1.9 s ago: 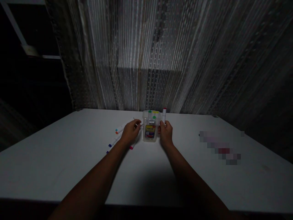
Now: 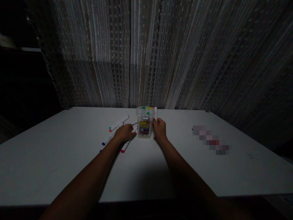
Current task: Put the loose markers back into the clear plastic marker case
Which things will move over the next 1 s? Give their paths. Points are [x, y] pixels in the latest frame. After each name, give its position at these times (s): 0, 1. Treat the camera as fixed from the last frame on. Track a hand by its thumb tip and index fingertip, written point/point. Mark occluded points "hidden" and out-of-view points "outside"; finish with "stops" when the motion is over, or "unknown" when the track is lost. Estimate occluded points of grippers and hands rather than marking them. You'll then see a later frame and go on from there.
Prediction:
left hand: [135, 134]/[132, 130] [133, 128]/[133, 120]

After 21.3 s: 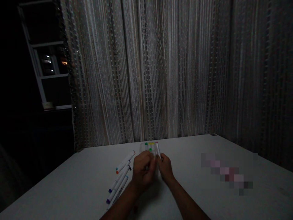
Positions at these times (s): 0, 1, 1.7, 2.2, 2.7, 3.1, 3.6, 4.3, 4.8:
left hand: [155, 159]/[154, 171] [139, 153]/[139, 159] [139, 145]/[140, 147] [138, 151]/[139, 154] [138, 151]/[139, 154] [139, 149]/[139, 155] [120, 148]/[123, 155] [139, 153]/[140, 156] [139, 154]/[140, 155]

